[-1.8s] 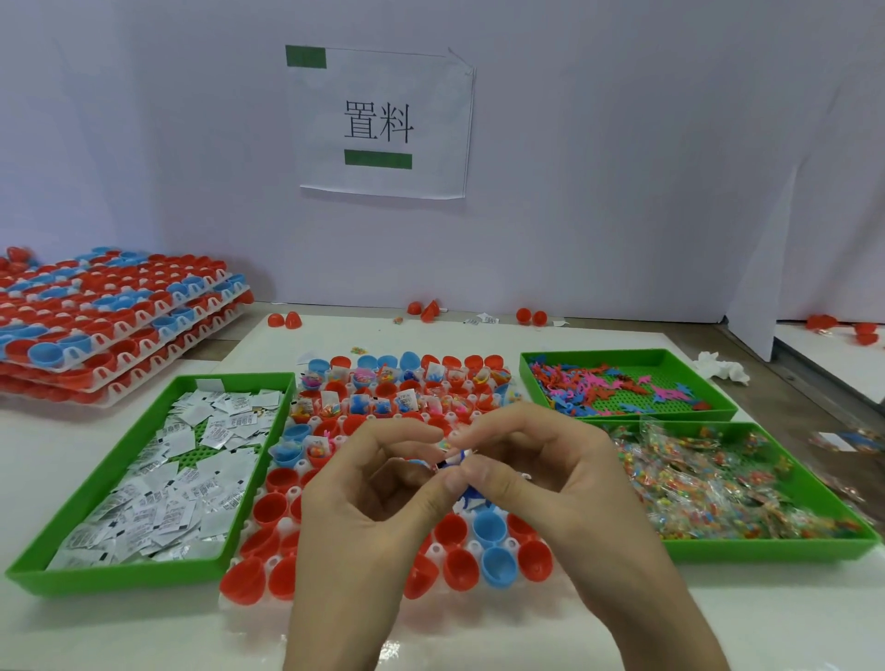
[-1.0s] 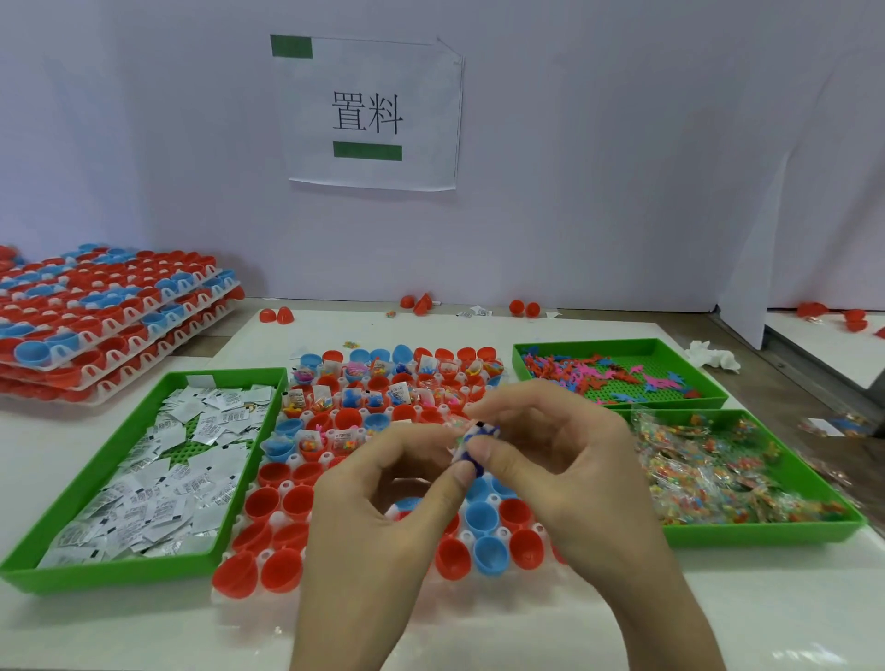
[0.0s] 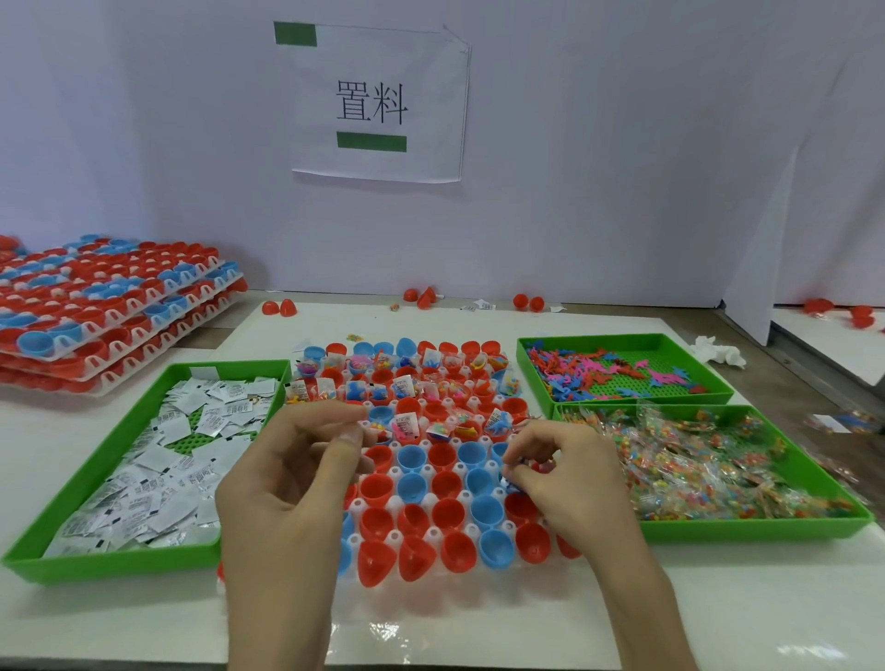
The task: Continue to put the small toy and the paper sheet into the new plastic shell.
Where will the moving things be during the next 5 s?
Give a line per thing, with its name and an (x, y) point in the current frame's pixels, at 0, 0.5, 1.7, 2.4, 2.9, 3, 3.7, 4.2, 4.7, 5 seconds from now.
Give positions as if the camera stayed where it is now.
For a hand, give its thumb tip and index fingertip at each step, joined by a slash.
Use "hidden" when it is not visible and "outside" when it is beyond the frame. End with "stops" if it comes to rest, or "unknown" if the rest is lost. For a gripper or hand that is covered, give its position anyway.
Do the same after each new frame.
dark blue toy bundled with paper sheet: (514, 473) (510, 475) (510, 474) (514, 459) (490, 426) (492, 426) (462, 423) (456, 432) (464, 435) (529, 443)
left hand: (349, 430)/(367, 417) (350, 432)/(367, 417) (345, 433)/(362, 419) (349, 434)/(366, 422) (500, 458)/(489, 413) (502, 460)/(488, 404) (482, 458)/(472, 395) (442, 447)/(459, 409) (443, 451)/(449, 381) (455, 447)/(461, 396)
right hand: (502, 473)/(501, 469) (507, 462)/(506, 463) (504, 472)/(506, 468) (506, 453)/(510, 445) (485, 423)/(492, 403) (490, 420)/(493, 400) (469, 408)/(481, 396) (462, 439)/(479, 418) (462, 442)/(462, 412) (533, 445)/(530, 432)

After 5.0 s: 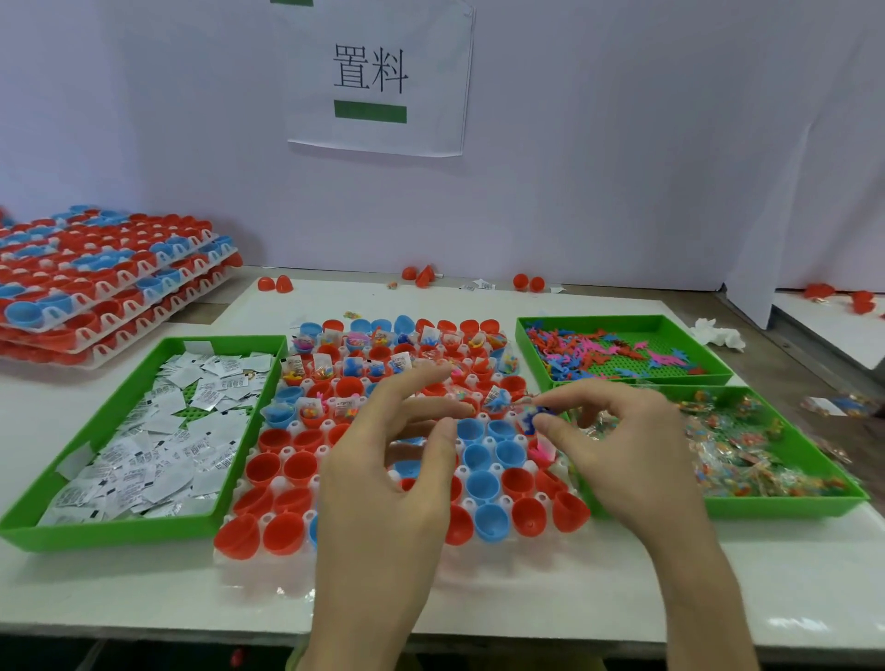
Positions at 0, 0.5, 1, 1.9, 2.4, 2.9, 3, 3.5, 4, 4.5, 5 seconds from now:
dark blue toy bundled with paper sheet: (528, 419) (511, 444) (507, 452) stops
white paper sheet: hidden hidden hidden hidden hidden (210, 413) (206, 417) (187, 354) (141, 397) (418, 380) (473, 384)
clear packet of colorful pieces: hidden hidden hidden hidden hidden hidden (622, 401) (623, 365) (575, 370) (479, 396) (470, 382)
left hand: (454, 421)/(461, 367) (436, 416)/(456, 386) (427, 412)/(447, 381) (361, 414)/(380, 394) (228, 443)/(221, 429) (216, 406)/(210, 406) (204, 409)/(206, 406) (185, 349)/(178, 355) (141, 380)/(137, 401) (422, 390)/(456, 392) (493, 417)/(511, 407)
right hand: (532, 422)/(530, 408) (515, 440)/(509, 431) (512, 452)/(502, 448) (523, 430)/(517, 421) (580, 431)/(574, 416) (606, 407)/(605, 401) (625, 393)/(629, 386) (633, 366)/(643, 339) (584, 366)/(588, 352) (495, 395)/(501, 375) (488, 380)/(491, 370)

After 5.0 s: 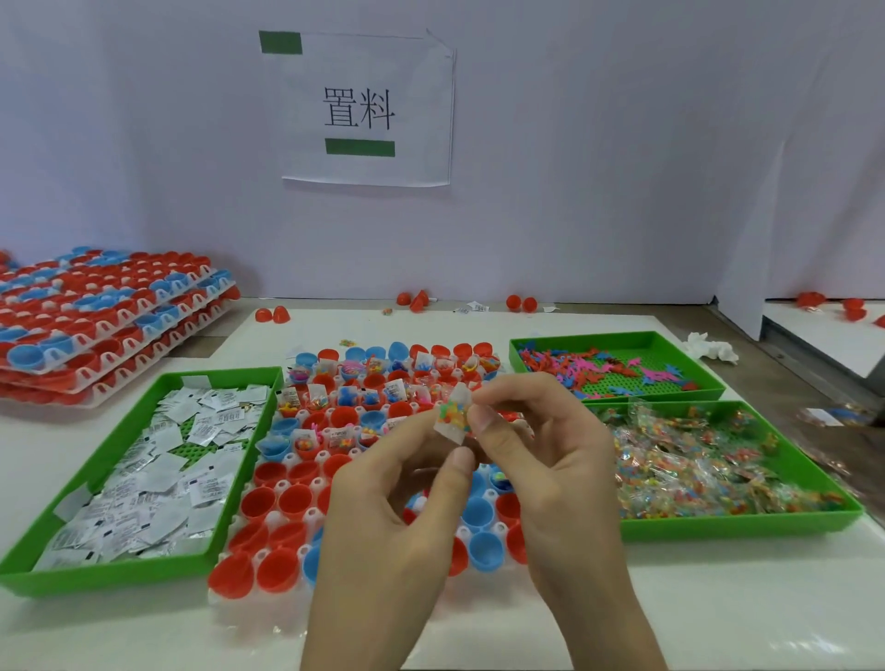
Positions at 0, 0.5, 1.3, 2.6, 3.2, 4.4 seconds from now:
white paper sheet: (455, 415) (430, 424) (433, 423) (449, 458) (447, 444) (469, 481)
clear packet of colorful pieces: (452, 414) (431, 422) (436, 421) (451, 460) (453, 442) (471, 482)
light blue plastic toy: hidden hidden (546, 350) (470, 457) (451, 442) (469, 482)
left hand: (476, 448)/(493, 436) (425, 434)/(454, 448) (423, 433)/(455, 460) (449, 469)/(472, 417) (440, 470)/(445, 445) (351, 440)/(362, 422)
right hand: (470, 411)/(471, 402) (526, 367)/(516, 362) (547, 340)/(545, 347) (456, 485)/(441, 445) (455, 457)/(455, 435) (457, 480)/(453, 480)

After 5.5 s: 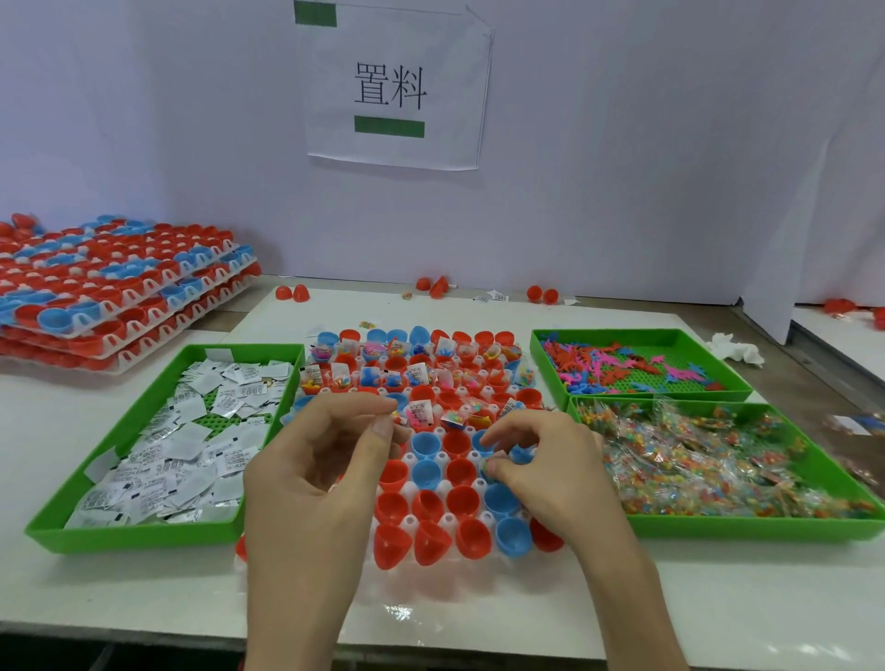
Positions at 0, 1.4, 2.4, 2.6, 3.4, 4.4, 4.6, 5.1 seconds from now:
white paper sheet: hidden (246, 441) (227, 411) (335, 401) (478, 432) (470, 416) (480, 417) (416, 415)
clear packet of colorful pieces: hidden (615, 442) (650, 415) (641, 418) (502, 434) (483, 415) (488, 416) (417, 418)
left hand: (379, 426)/(396, 412) (249, 438)/(260, 431) (224, 393)/(227, 392) (328, 381)/(329, 385) (481, 403)/(490, 416) (501, 437)/(504, 413) (489, 433)/(498, 396) (427, 429)/(437, 415)
right hand: (479, 460)/(479, 449) (604, 450)/(604, 437) (655, 412)/(659, 413) (650, 410)/(652, 414) (512, 426)/(516, 426) (493, 421)/(502, 420) (502, 418)/(512, 411) (597, 364)/(612, 340)

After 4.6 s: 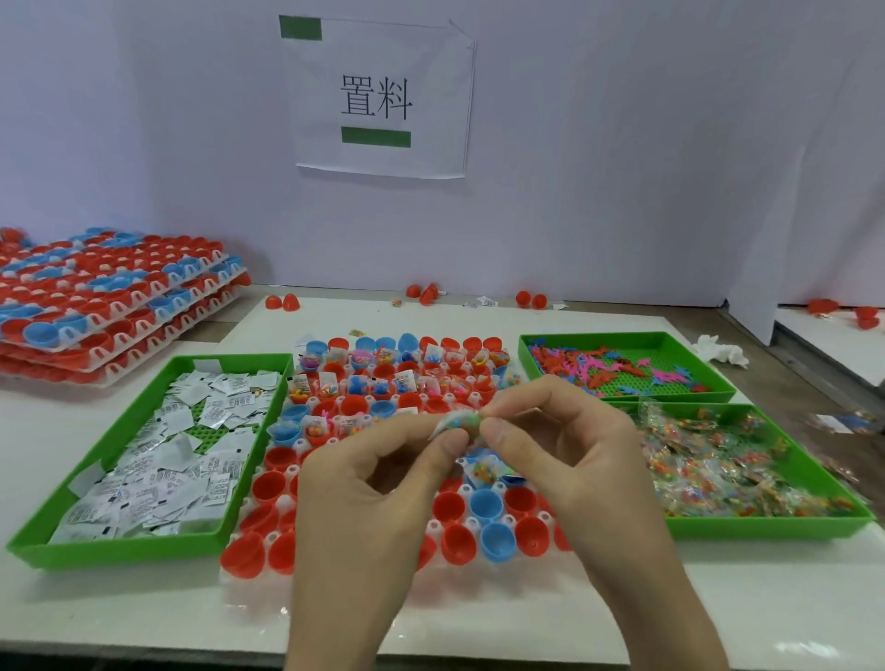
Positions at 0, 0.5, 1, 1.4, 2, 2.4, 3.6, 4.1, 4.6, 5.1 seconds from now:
white paper sheet: (456, 425) (395, 423) (388, 422) (395, 424) (429, 428) (444, 422) (449, 443) (466, 443) (447, 429) (445, 428)
clear packet of colorful pieces: (465, 423) (397, 425) (390, 424) (398, 425) (432, 431) (447, 425) (449, 452) (475, 461) (448, 434) (448, 431)
red plastic toy: hidden hidden (556, 363) (576, 346) (491, 417) (476, 421) (465, 436) (480, 416) (475, 425) (472, 426)
left hand: (464, 440)/(472, 404) (404, 437)/(415, 424) (395, 427)/(399, 419) (400, 437)/(407, 420) (442, 455)/(449, 426) (465, 461)/(471, 411) (442, 467)/(441, 423) (462, 439)/(461, 410) (479, 479)/(454, 458) (462, 450)/(445, 430)
right hand: (479, 425)/(488, 417) (582, 368)/(596, 344) (548, 357)/(552, 356) (575, 328)/(570, 339) (489, 398)/(474, 370) (483, 417)/(465, 395) (465, 453)/(464, 448) (479, 430)/(466, 395) (448, 445)/(450, 409) (447, 462)/(450, 412)

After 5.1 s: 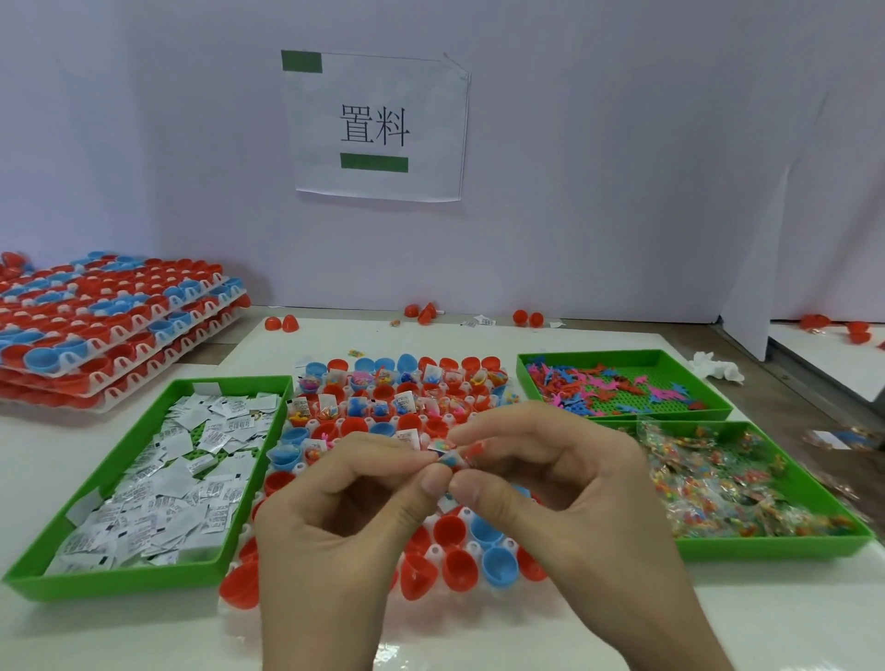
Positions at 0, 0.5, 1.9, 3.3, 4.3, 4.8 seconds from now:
white paper sheet: (445, 454) (476, 448) (438, 499) (446, 501) (446, 501) hidden
clear packet of colorful pieces: (448, 457) (476, 449) (438, 501) (446, 502) (446, 502) hidden
red plastic toy: (472, 451) (475, 444) (440, 496) (448, 501) (448, 501) hidden
white paper sheet: hidden hidden hidden (235, 476) (193, 450) hidden
blue plastic toy: hidden hidden hidden (575, 394) (535, 380) (389, 459)
left hand: (462, 479)/(445, 457) (289, 438)/(318, 432) (239, 440)/(270, 428) (241, 474)/(248, 465) (204, 441)/(191, 413) unknown
right hand: (447, 489)/(450, 439) (479, 456)/(474, 438) (431, 497)/(428, 488) (571, 388)/(578, 393) (551, 386)/(533, 356) (393, 480)/(403, 446)

